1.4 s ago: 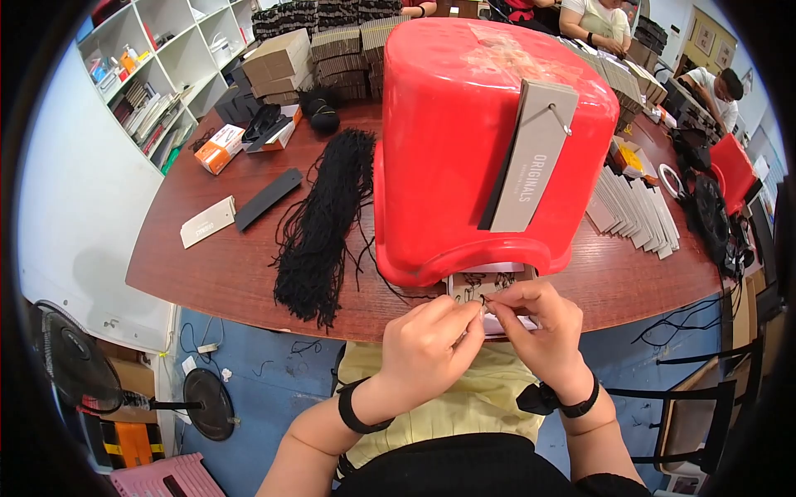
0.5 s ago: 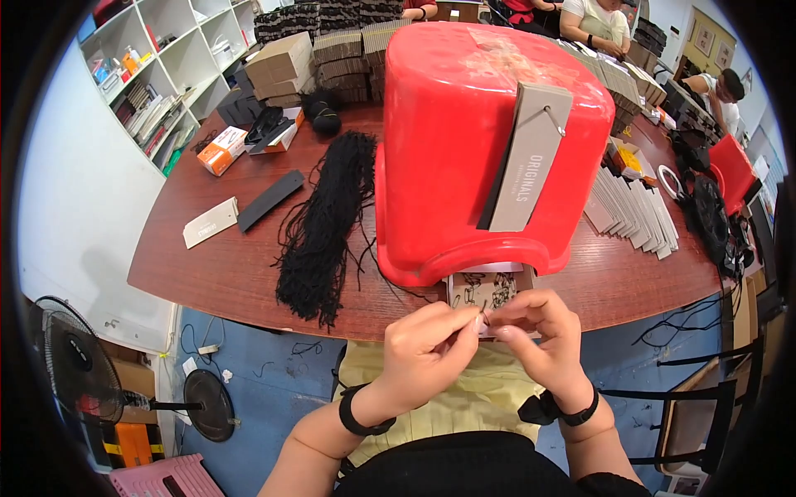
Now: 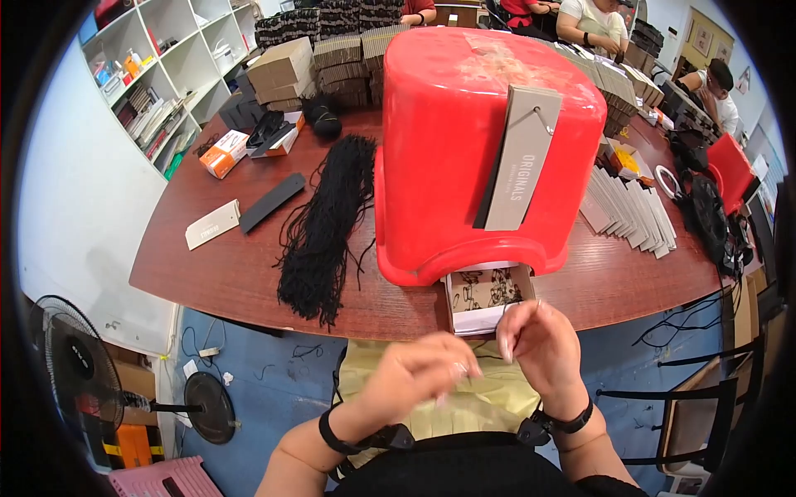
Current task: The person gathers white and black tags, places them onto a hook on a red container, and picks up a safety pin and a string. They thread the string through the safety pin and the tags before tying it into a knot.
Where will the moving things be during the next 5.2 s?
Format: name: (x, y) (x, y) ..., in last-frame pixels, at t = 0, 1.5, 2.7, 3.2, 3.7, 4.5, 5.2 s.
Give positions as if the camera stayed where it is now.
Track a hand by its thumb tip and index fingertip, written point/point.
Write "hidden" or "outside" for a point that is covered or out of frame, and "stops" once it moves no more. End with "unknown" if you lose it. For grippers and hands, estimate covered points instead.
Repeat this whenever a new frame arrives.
black string: (479, 355) (444, 351) (483, 370) (511, 321) (468, 366) (475, 366) (479, 363)
left hand: (462, 380)/(477, 382) (424, 317)/(455, 317) (471, 368)/(487, 369) (475, 363)/(483, 347) (473, 376)/(487, 322) (474, 363)/(482, 334) (474, 352)/(481, 346)
right hand: (539, 308)/(501, 330) (441, 416)/(433, 403) (491, 365)/(489, 354) (534, 332)/(534, 328) (489, 343)/(486, 336) (491, 348)/(482, 341) (486, 338)/(477, 334)

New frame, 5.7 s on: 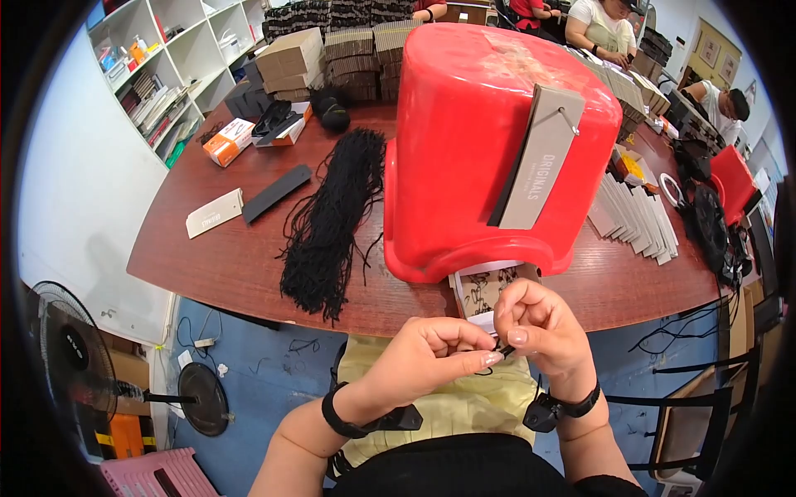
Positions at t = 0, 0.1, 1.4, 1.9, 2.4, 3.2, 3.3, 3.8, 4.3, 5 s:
black string: (500, 353) (501, 348) (488, 324) (496, 329) (496, 328) (490, 332) (490, 332) (484, 335) stops
left hand: (493, 354)/(496, 345) (491, 354)/(495, 344) (483, 335)/(480, 320) (476, 335)/(488, 328) (477, 334)/(482, 320) (472, 339)/(476, 317) stops
right hand: (513, 333)/(502, 313) (510, 330)/(502, 307) (491, 334)/(498, 321) (504, 332)/(509, 307) (504, 332)/(489, 322) (495, 330)/(495, 325) (494, 331)/(495, 325) (494, 337)/(494, 312) (494, 336)/(490, 312) (493, 336)/(490, 324)

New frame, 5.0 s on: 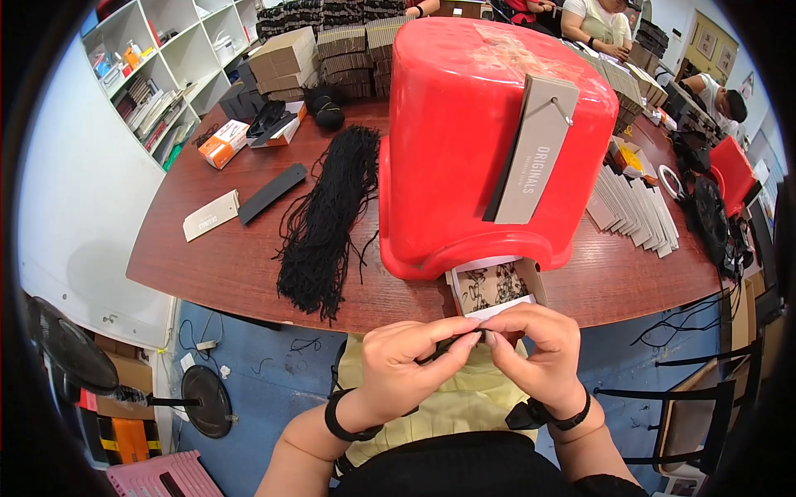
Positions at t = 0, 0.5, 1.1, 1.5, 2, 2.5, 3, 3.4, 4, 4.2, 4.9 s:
black string: (479, 334) (489, 339) (508, 328) (542, 285) (577, 233) (580, 229) (581, 170) (587, 152) (573, 148) (576, 164) (565, 182)
grey and black ORIGINALS tag set: (535, 152) (535, 152) (535, 152) (535, 152) (535, 152) (550, 162) (549, 166) (554, 181) (529, 213) (556, 169) (538, 255)
left hand: (467, 339)/(468, 318) (462, 349)/(476, 330) (462, 362)/(471, 335) (511, 358)/(518, 345) (510, 222)/(493, 210) (538, 212)/(532, 193) (543, 187)/(532, 196) (563, 162)/(548, 118) (545, 168)/(534, 103) (544, 186)/(561, 121) (511, 262)/(522, 210)
right hand: (490, 333)/(487, 322) (500, 337)/(501, 330) (542, 316)/(549, 313) (530, 365)/(519, 314) (562, 223)/(565, 206) (604, 219)/(593, 212) (636, 140)/(608, 119) (615, 161)/(602, 148) (579, 159)/(570, 163) (583, 169)/(573, 171) (574, 144)/(560, 146)

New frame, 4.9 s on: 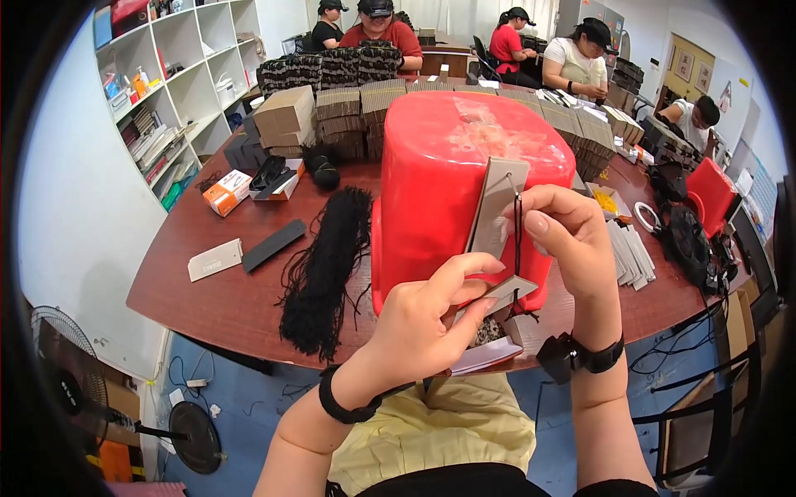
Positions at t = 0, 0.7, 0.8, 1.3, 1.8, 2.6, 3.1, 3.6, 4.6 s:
black string: (517, 242) (583, 253) (599, 274) (520, 323) (547, 307) (616, 296) (633, 293) (657, 282) hidden
grey and black ORIGINALS tag set: (498, 299) (459, 347) (458, 362) (445, 391) (478, 398) (653, 286) (639, 257) (633, 273) (657, 282)
left hand: (479, 307)/(486, 265) (466, 329)/(471, 296) (469, 338)/(474, 307) (466, 362)/(469, 338) (492, 364)/(492, 351) (452, 353)/(454, 326) (428, 355)/(432, 340) (423, 361)/(427, 347) (398, 383)/(403, 375)
right hand: (523, 212)/(514, 213) (575, 319)/(577, 222) (581, 332)/(581, 236) (563, 284)/(555, 259) (596, 268)/(602, 255) (656, 291)/(654, 299) (644, 273)/(647, 277) (635, 269)/(630, 276) (665, 286)/(665, 288)

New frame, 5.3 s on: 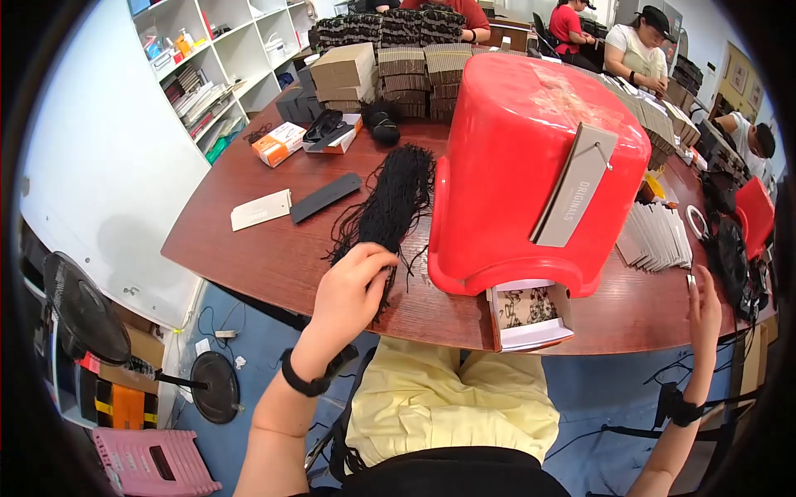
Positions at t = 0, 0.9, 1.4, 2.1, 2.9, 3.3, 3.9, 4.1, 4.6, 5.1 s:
black string: (405, 263) (436, 285) (435, 283) (442, 297) (443, 289) (442, 292) (456, 294) stops
left hand: (386, 275)/(394, 262) (477, 330)/(481, 322) (483, 329)/(488, 324) (482, 362)/(493, 350) (480, 355)/(489, 348) (477, 357)/(488, 352) (491, 372)/(501, 363) (498, 362)/(510, 358) (503, 369)/(518, 361) (501, 371)/(515, 364)
right hand: (694, 288)/(699, 270) (534, 358)/(539, 345) (544, 311)/(540, 299) (530, 350)/(535, 343) (547, 351)/(552, 340) (545, 352)/(549, 339) (572, 358)/(576, 346) (569, 355)/(573, 342) (569, 348)/(578, 313) (572, 356)/(577, 323)

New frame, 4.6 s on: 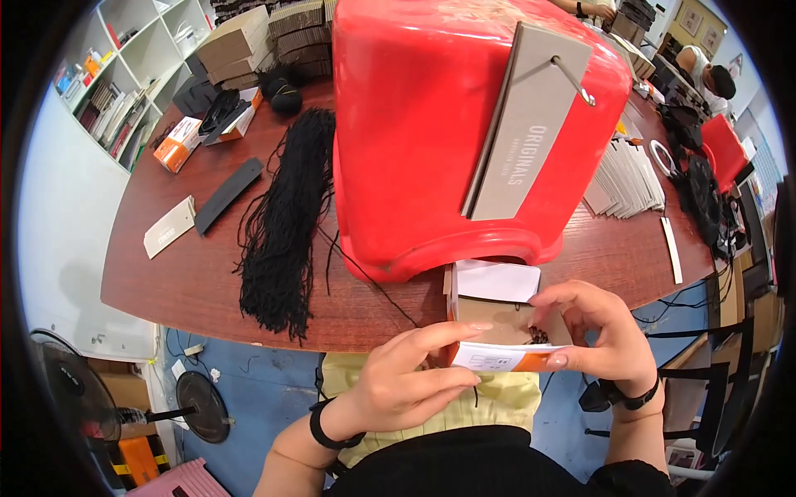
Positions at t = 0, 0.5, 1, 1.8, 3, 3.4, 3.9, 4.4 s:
small open cardboard box of safety pins: (500, 317) (498, 315) (497, 313) (495, 315) (498, 311) (503, 310) (505, 310) (511, 330)
black string: (386, 296) (384, 299) (387, 307) (390, 310) (387, 307) (386, 305) (385, 304) (393, 310)
left hand: (459, 383)/(475, 378) (458, 383)/(472, 378) (451, 385)/(463, 372) (452, 383)/(466, 373) (456, 371)/(469, 364) (451, 372)/(463, 364) (453, 367)/(463, 357) (458, 382)/(464, 373)
right hand: (540, 355)/(547, 303) (544, 360)/(547, 316) (521, 374)/(528, 338) (510, 371)/(514, 361) (511, 371)/(510, 353) (525, 347)/(521, 334) (535, 347)/(533, 328) (528, 398)/(526, 394)

